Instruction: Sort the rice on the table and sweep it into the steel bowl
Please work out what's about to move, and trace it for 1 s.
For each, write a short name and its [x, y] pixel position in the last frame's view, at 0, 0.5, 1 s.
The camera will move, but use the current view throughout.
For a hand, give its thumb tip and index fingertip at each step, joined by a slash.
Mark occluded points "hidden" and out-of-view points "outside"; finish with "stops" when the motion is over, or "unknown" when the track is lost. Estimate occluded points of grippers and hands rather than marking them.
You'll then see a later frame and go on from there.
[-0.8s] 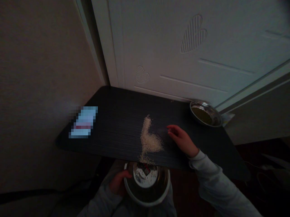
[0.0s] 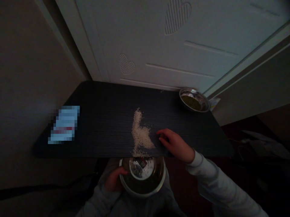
small translucent plastic scraper card: [157, 141] [155, 149] [152, 140]
right hand: [160, 138]/[156, 135] [156, 144]/[150, 142] [156, 143]/[148, 138]

